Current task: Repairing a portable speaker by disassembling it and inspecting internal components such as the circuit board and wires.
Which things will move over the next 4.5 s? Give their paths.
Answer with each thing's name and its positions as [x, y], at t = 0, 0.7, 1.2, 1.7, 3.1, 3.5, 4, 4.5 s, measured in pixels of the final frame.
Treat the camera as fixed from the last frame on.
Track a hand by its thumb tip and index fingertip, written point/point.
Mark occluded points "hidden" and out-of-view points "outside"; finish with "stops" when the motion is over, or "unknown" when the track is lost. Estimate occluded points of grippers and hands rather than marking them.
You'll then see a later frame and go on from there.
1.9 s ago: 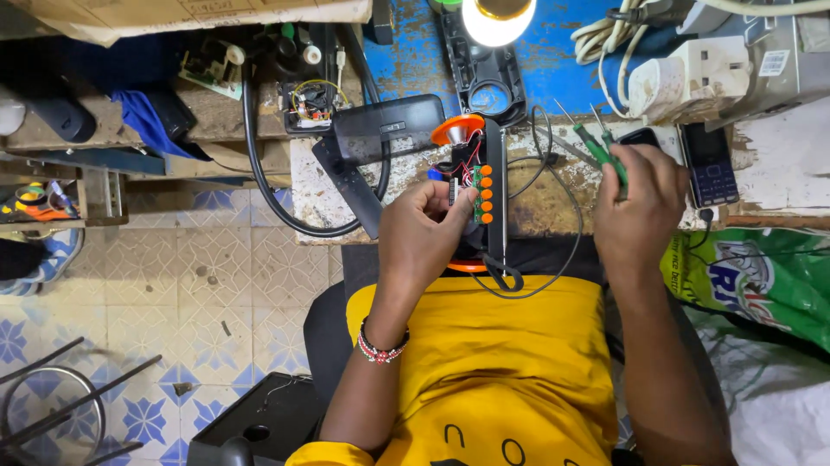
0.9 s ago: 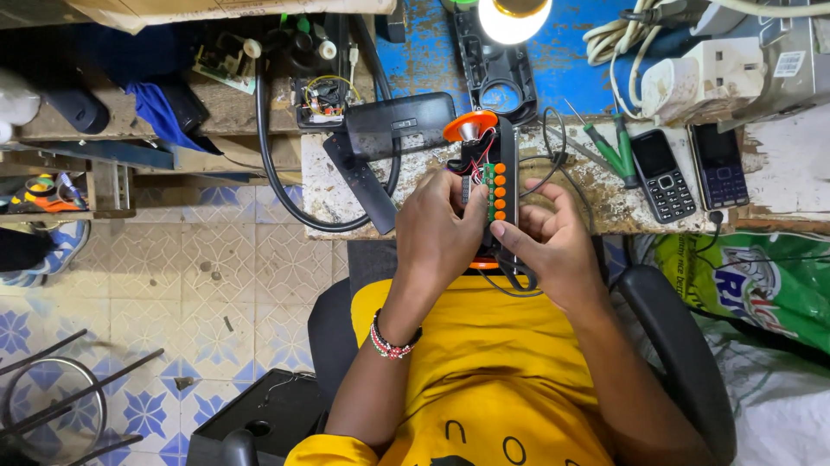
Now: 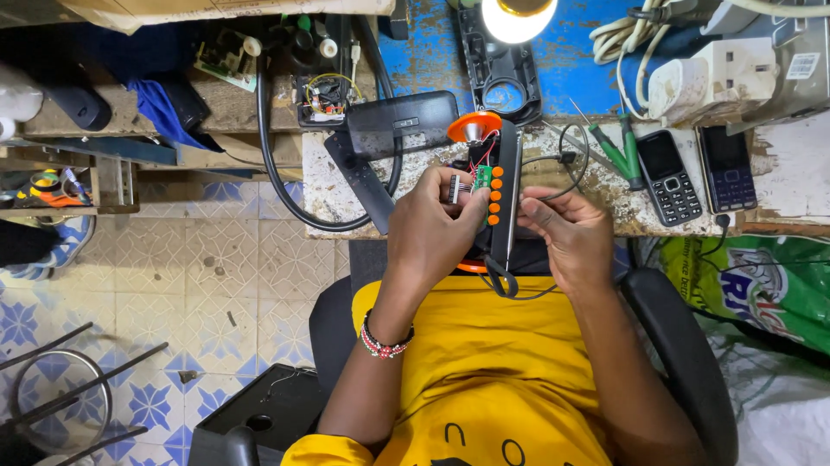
green circuit board: [482, 188] [477, 187] [478, 190] [467, 184] [467, 192] [463, 191] [486, 189] [484, 193]
left hand: [478, 190]/[461, 189] [479, 192]/[461, 184] [480, 197]/[460, 178] [471, 185]/[453, 165] [460, 192]/[445, 169] [465, 196]/[442, 158] [489, 180]/[475, 162] [482, 184]/[477, 172]
right hand: [533, 204]/[530, 193] [532, 205]/[526, 200] [532, 208]/[526, 198] [526, 201]/[530, 192] [501, 256]/[526, 207] [498, 253]/[521, 206] [511, 247]/[512, 204] [523, 245]/[516, 208]

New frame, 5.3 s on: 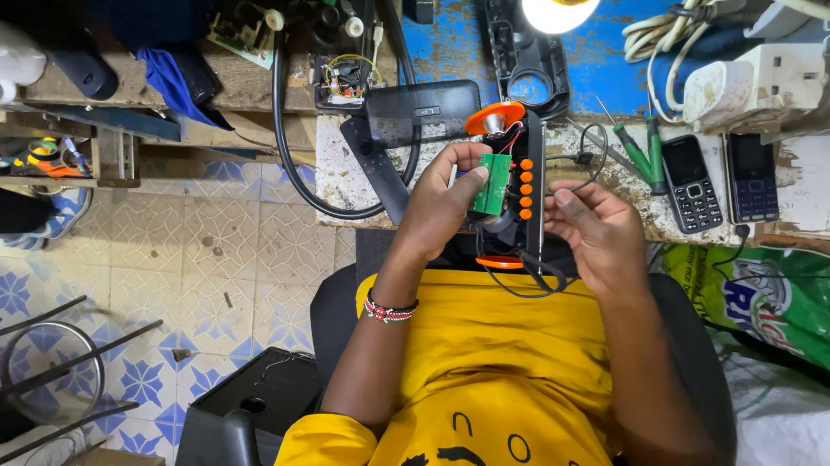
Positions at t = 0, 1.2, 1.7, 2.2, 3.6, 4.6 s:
black and orange portable speaker: [511, 189] [503, 191] [491, 196] [503, 211] [549, 174] [537, 187]
green circuit board: [492, 184] [484, 180] [491, 180] [516, 197] [525, 118] [479, 146]
thin black cable: [587, 181] [575, 184] [528, 299] [522, 301] [503, 302] [503, 302]
left hand: [484, 172]/[488, 154] [478, 209]/[469, 166] [495, 214]/[454, 161] [492, 201]/[504, 159] [528, 136]/[510, 125] [500, 151]/[494, 130]
right hand: [566, 196]/[558, 190] [567, 196]/[570, 184] [511, 206]/[499, 179] [531, 208]/[534, 197] [559, 227]/[595, 162] [530, 235]/[579, 183]

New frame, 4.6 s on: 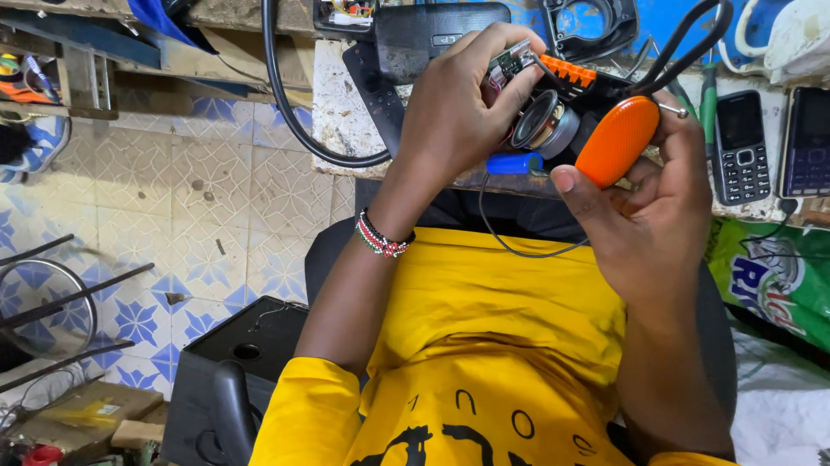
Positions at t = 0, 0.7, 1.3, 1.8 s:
black and orange portable speaker: [577, 119] [580, 118] [578, 116] [601, 108]
green circuit board: [511, 65] [514, 62] [513, 57] [528, 57]
left hand: [535, 71]/[532, 43] [548, 69]/[532, 41] [546, 66]/[525, 28] [540, 76]/[537, 26]
right hand: [563, 177]/[632, 115] [564, 174]/[635, 110] [560, 170]/[629, 109] [609, 149]/[681, 89]

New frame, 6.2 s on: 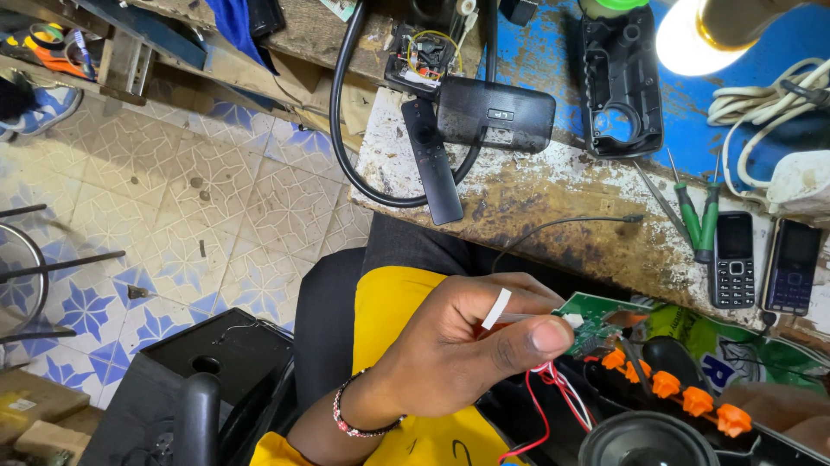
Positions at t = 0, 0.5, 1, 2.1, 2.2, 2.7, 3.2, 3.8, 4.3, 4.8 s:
black and orange portable speaker: [655, 421] [658, 423] [660, 426] [647, 424] [650, 426] [647, 425] [665, 341] [596, 242] [588, 237] [573, 230]
green circuit board: [599, 324] [601, 328] [605, 331] [601, 330] [601, 331] [603, 335] [572, 237] [584, 200] [585, 212] [581, 222]
thin black cable: [545, 225] [545, 225] [545, 225] [545, 225] [545, 225] [545, 225] [545, 225] [545, 225] [545, 225] [586, 323]
left hand: [552, 339]/[569, 342] [555, 343]/[566, 352] [563, 350]/[578, 348] [556, 348]/[582, 334] [562, 345]/[592, 329] [558, 345]/[584, 345] [548, 261]/[550, 280] [588, 225]/[590, 180] [588, 243]/[590, 185] [542, 277]/[568, 159]

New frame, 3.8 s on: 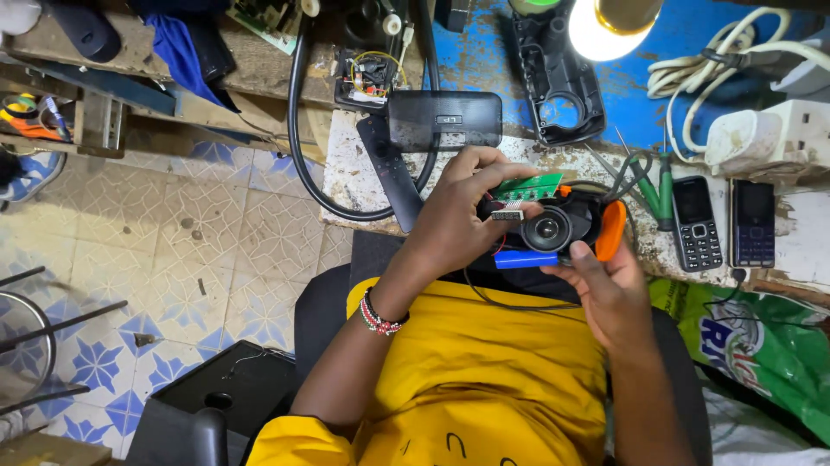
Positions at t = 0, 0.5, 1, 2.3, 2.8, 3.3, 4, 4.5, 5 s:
black and orange portable speaker: [551, 227] [539, 223] [521, 219] [530, 220] [548, 213] [546, 217] [540, 215] [543, 209] [538, 206]
green circuit board: [528, 189] [532, 200] [534, 210] [536, 205] [549, 168] [535, 189] [526, 212] [525, 210] [505, 204]
thin black cable: [519, 307] [519, 307] [529, 302] [537, 304] [552, 304] [558, 306] [533, 307] stops
left hand: [535, 211]/[530, 170] [540, 229]/[530, 175] [504, 268]/[501, 154] [486, 249]/[508, 142] [524, 199]/[538, 162] [528, 232]/[530, 146] [491, 246]/[514, 163] [487, 238]/[520, 157] [490, 237]/[517, 152]
right hand: [579, 246]/[579, 214] [600, 216]/[590, 197] [546, 208]/[534, 189] [564, 206]/[543, 179] [596, 177]/[582, 155] [560, 192]/[560, 173] [540, 206]/[543, 199] [540, 206]/[547, 205] [540, 195]/[535, 184]

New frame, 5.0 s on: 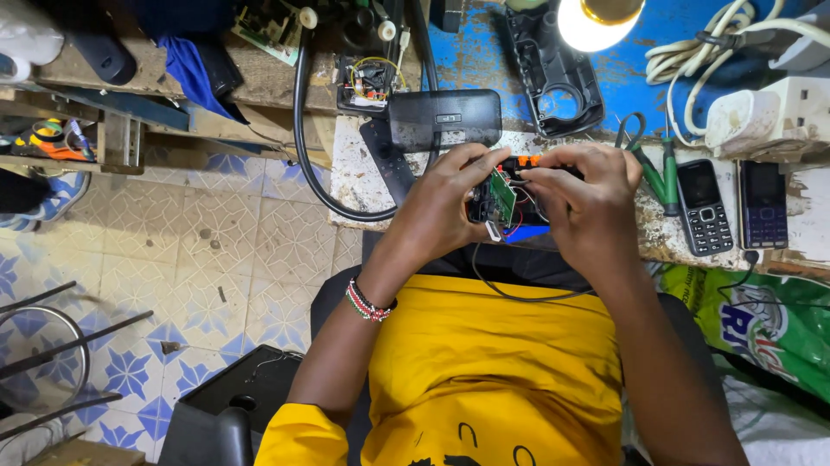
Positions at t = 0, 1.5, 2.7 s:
black and orange portable speaker: [534, 197] [525, 220] [531, 209]
thin black cable: [532, 299] [526, 186] [535, 177]
left hand: [490, 230]/[510, 145] [477, 203]/[486, 193] [477, 182]/[494, 180]

